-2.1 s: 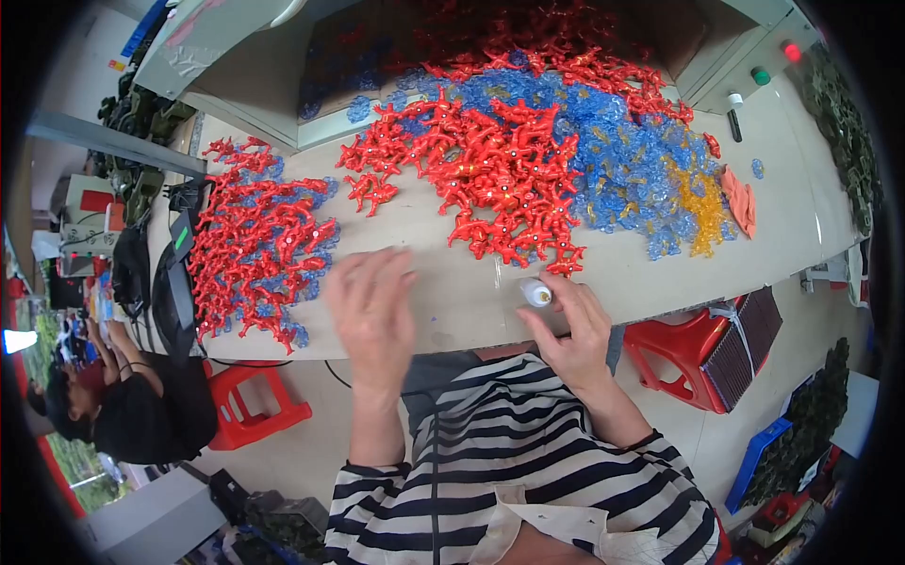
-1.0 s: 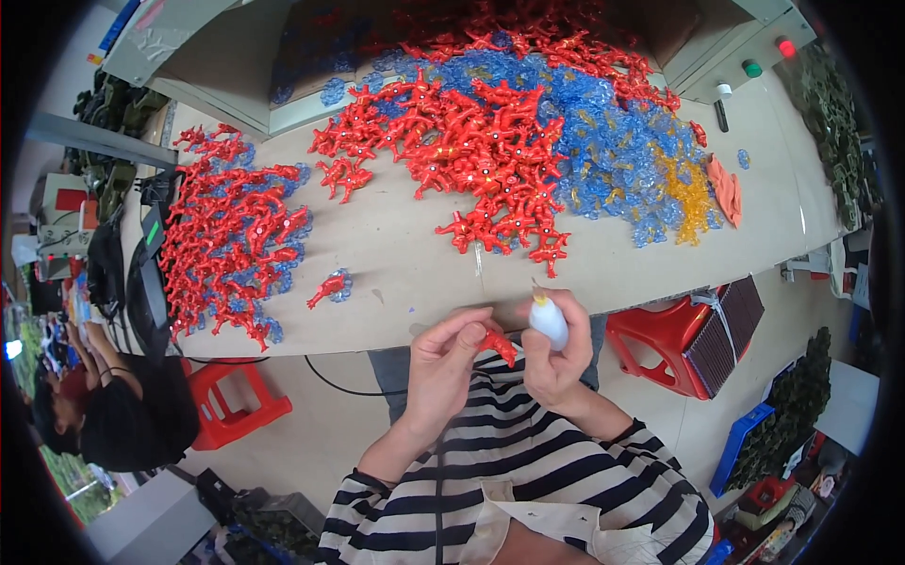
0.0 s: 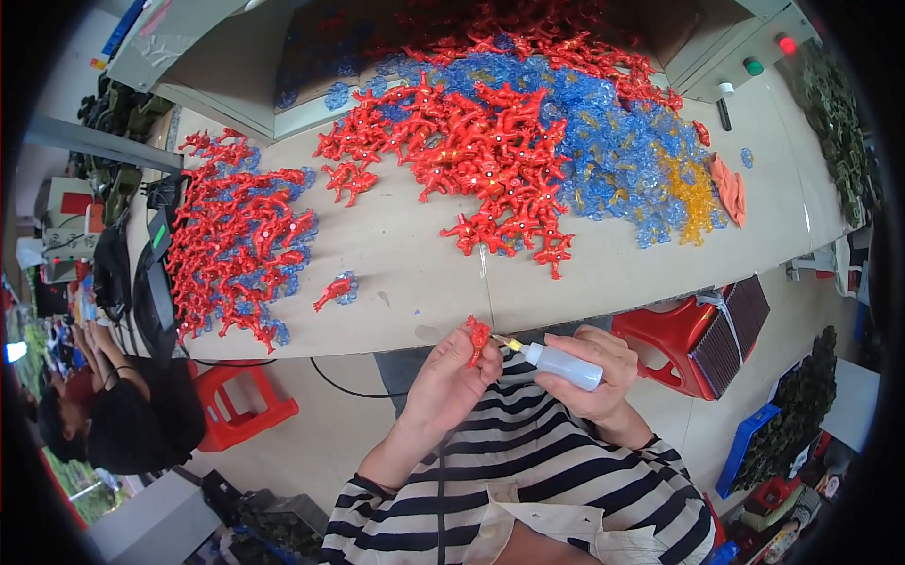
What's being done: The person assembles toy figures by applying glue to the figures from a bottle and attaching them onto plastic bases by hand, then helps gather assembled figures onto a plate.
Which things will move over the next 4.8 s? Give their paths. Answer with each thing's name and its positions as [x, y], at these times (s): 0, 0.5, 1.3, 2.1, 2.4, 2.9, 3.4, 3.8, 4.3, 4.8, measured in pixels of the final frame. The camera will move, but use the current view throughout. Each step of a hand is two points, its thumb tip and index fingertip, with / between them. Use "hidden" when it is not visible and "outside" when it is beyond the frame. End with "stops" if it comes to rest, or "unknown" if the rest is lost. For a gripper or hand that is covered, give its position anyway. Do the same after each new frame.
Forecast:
white glue bottle: [563, 366] [569, 369] [590, 339] [520, 284] stops
red toy figure: [478, 339] [481, 338] [479, 336] [479, 344] [484, 346] [499, 343] [510, 352] [505, 356] [506, 363] [511, 368]
clear blue plastic base: hidden hidden hidden [637, 245] [620, 253] [610, 276] [534, 333] [538, 347] [536, 373] [534, 372]
left hand: [452, 328]/[480, 333] [456, 328]/[489, 325] [459, 327]/[486, 320] [468, 341]/[485, 337] [474, 343]/[490, 337] [493, 342]/[510, 338] [501, 353]/[517, 343] [498, 360]/[511, 348] [513, 371]/[509, 353] [513, 369]/[514, 357]
right hand: [535, 377]/[551, 335] [541, 378]/[556, 338] [560, 352]/[574, 312] [629, 255]/[652, 233] [623, 263]/[639, 237] [603, 287]/[617, 263] [537, 344]/[539, 309] [541, 367]/[531, 327] [540, 376]/[543, 356] [540, 378]/[541, 357]

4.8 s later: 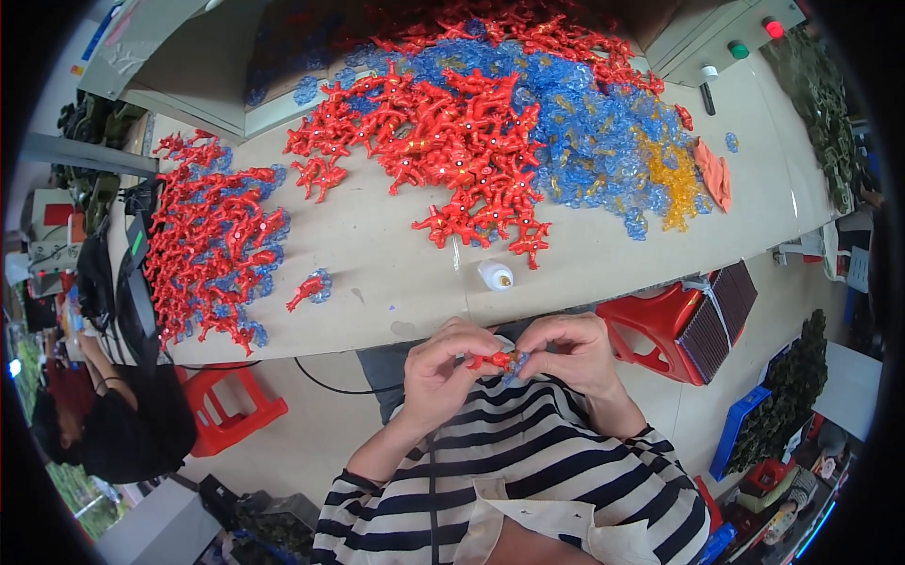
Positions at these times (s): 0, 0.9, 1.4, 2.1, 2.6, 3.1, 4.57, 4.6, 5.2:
white glue bottle: [495, 275] [495, 275] [495, 275] [495, 275] [495, 275] [495, 275] [532, 296] [535, 297] [546, 314]
red toy figure: [491, 362] [488, 366] [477, 370] [475, 377] [478, 372] [467, 372] [356, 262] stops
clear blue plastic base: [515, 366] [509, 370] [501, 383] [492, 394] [501, 382] [492, 380] [370, 256] stops
red toy figure: [436, 225] [436, 225] [436, 225] [436, 225] [436, 225] [436, 225] [463, 300] [466, 301] [456, 345]
left hand: [492, 362]/[492, 351] [487, 362]/[489, 356] [484, 371]/[477, 364] [484, 379]/[478, 372] [480, 369]/[486, 361] [475, 370]/[479, 363] [453, 306]/[456, 285] [456, 308]/[460, 288] [437, 320]/[480, 322]
right hand: [521, 371]/[520, 350] [518, 368]/[509, 352] [500, 389]/[509, 366] [494, 403]/[502, 379] [498, 385]/[505, 364] [487, 384]/[492, 360] [512, 306]/[526, 275] [515, 306]/[529, 275] [527, 327]/[539, 289]

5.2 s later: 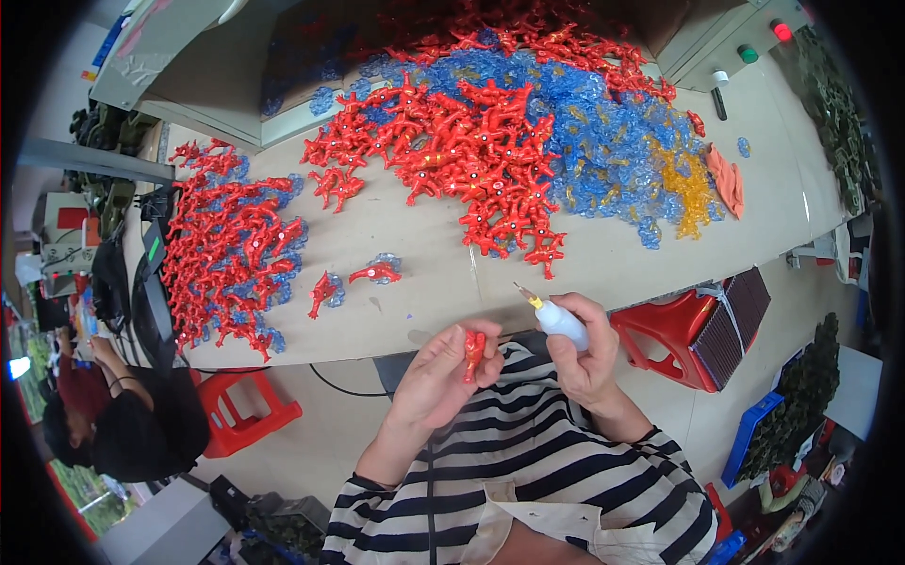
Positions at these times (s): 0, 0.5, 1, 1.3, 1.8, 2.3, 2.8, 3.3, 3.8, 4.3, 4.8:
white glue bottle: [560, 323] [558, 361] [565, 364] [560, 366] [528, 304] [516, 289] stops
red toy figure: [472, 353] [469, 345] [474, 346] [479, 345] [468, 336] [476, 344] [512, 351] [499, 359] [503, 363] [500, 369] [494, 371]
clear blue plastic base: [649, 236] [649, 236] [649, 236] [649, 236] [649, 236] [646, 238] [558, 338] [545, 365] [534, 367] [521, 378] [514, 386]
left hand: [453, 329]/[496, 331] [443, 327]/[475, 317] [449, 327]/[484, 311] [455, 329]/[490, 312] [456, 339]/[470, 308] [467, 349]/[480, 319] [505, 356]/[518, 339] [503, 368]/[498, 342] [503, 367]/[496, 358] [506, 377]/[493, 366] [496, 376]/[488, 365]
right hand: [542, 336]/[554, 298] [532, 371]/[547, 332] [537, 373]/[552, 333] [532, 377]/[547, 337] [521, 311]/[530, 280] [645, 252]/[662, 238] [549, 360]/[550, 317] [539, 371]/[538, 342] [537, 367]/[532, 352] [520, 383]/[525, 362] [514, 389]/[524, 368]

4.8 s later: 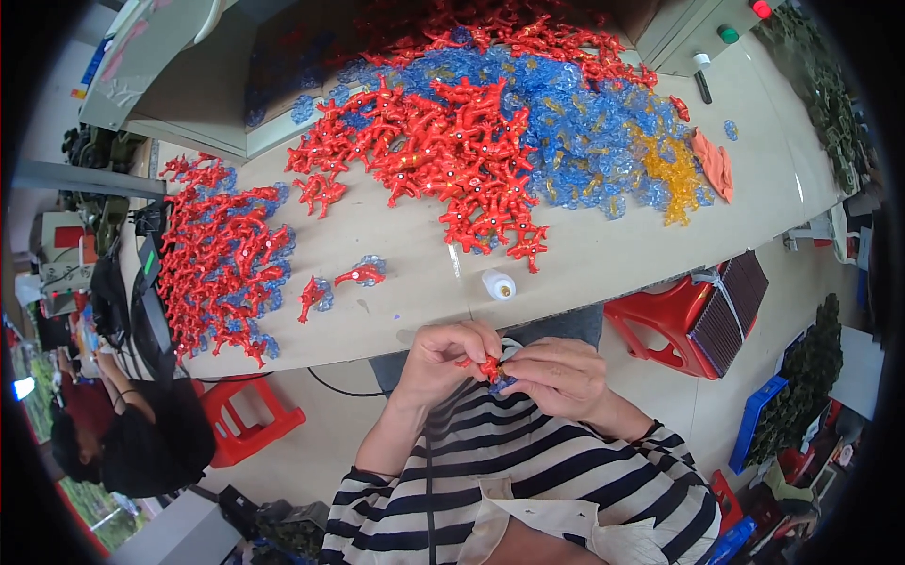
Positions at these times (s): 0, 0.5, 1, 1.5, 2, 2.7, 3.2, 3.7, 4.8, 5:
white glue bottle: [498, 284] [498, 284] [498, 284] [498, 284] [498, 284] [513, 290] [534, 296] [541, 305] [554, 350] [553, 352]
red toy figure: [484, 369] [481, 377] [486, 374] [420, 338] [362, 275] [289, 305] stops
clear blue plastic base: [502, 383] [498, 391] [507, 383] [433, 325] [375, 266] [308, 298] stops
red toy figure: hidden hidden hidden hidden hidden hidden [453, 261] [472, 321] [462, 339] [462, 340]
left hand: [486, 373]/[476, 362] [480, 371]/[483, 369] [491, 372]/[491, 363] [422, 339]/[417, 327] [386, 271]/[355, 249] [461, 262]/[453, 231] [463, 273]/[439, 249] [475, 334]/[472, 312] [444, 341]/[458, 306] [446, 344]/[461, 306]
right hand: [503, 386]/[511, 364] [499, 391]/[508, 371] [504, 381]/[509, 364] [512, 363]/[531, 317] [496, 312]/[514, 265] [508, 300]/[518, 272] [516, 302]/[527, 272] [518, 315]/[526, 282] [530, 357]/[541, 319] [533, 364]/[539, 324]

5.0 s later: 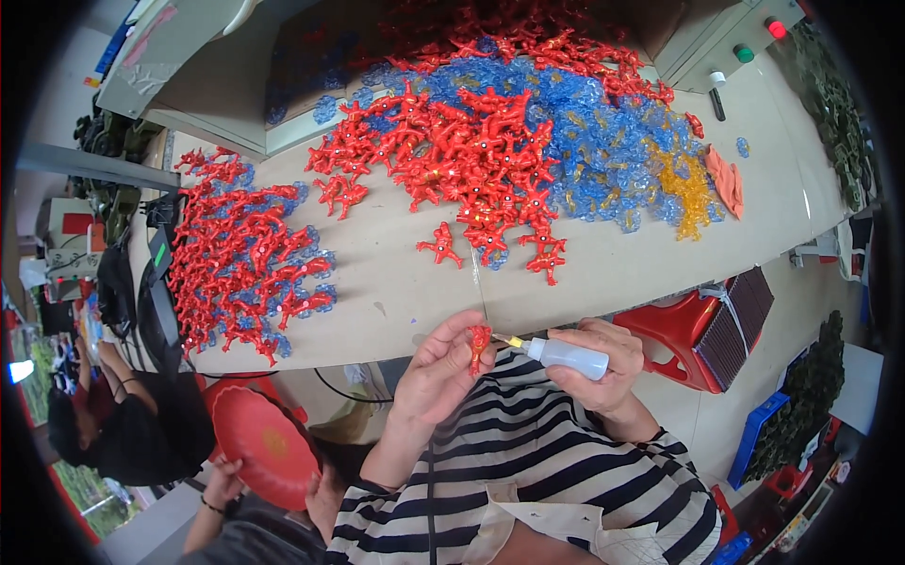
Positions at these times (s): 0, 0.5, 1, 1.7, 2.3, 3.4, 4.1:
white glue bottle: [568, 359] [565, 357] [533, 293] [523, 283] stops
red toy figure: [478, 345] [477, 346] [468, 343] [481, 348] [493, 359] [501, 371] [496, 380]
clear blue plastic base: hidden hidden [630, 220] [604, 266] [522, 342] [525, 379] [516, 393]
left hand: [463, 349]/[478, 312] [463, 349]/[476, 312] [455, 353]/[459, 314] [472, 358]/[481, 325] [487, 362]/[496, 345] [502, 371]/[506, 360] [497, 378]/[500, 374]
right hand: [548, 370]/[555, 331] [540, 366]/[551, 330] [525, 306]/[536, 274] [599, 283]/[614, 261] [529, 366]/[521, 321] [522, 386]/[526, 368] [517, 400]/[526, 378]

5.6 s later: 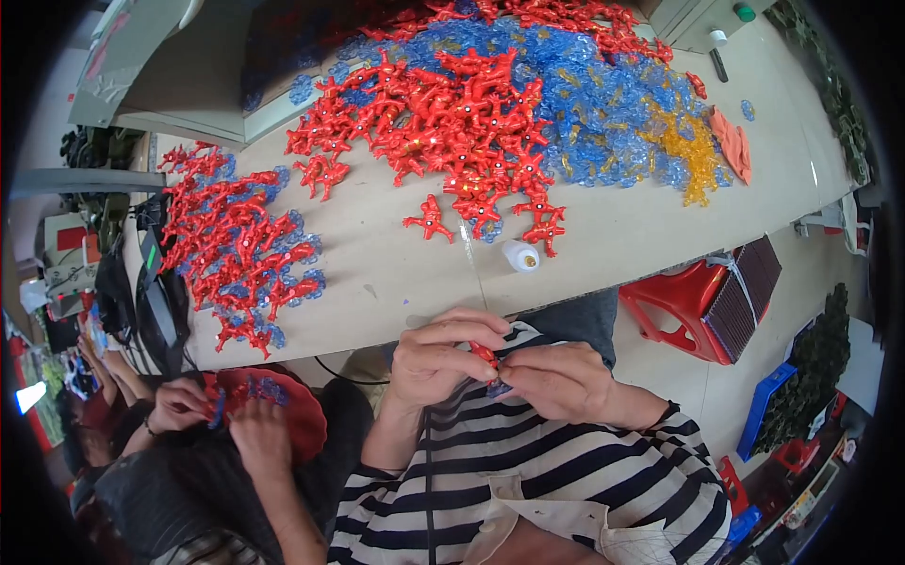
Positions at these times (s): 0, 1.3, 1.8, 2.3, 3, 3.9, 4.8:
white glue bottle: [520, 256] [527, 258] [560, 274] [583, 265] [589, 269] [524, 337] [552, 299]
red toy figure: [484, 355] [336, 292] stops
clear blue plastic base: [499, 387] [351, 292] stops
red toy figure: hidden hidden [435, 256] [437, 273] [455, 280] [444, 309] [443, 315]
left hand: [486, 369]/[489, 374] [459, 230]/[434, 201] [445, 255]/[430, 232] [455, 275]/[439, 246] [461, 293]/[462, 260] [427, 318]/[445, 287] [435, 325]/[449, 292]
right hand: [508, 387]/[509, 371] [523, 263]/[535, 230] [559, 270]/[570, 244] [572, 264]/[593, 222] [585, 262]/[601, 219] [510, 342]/[519, 297] [540, 307]/[547, 270]

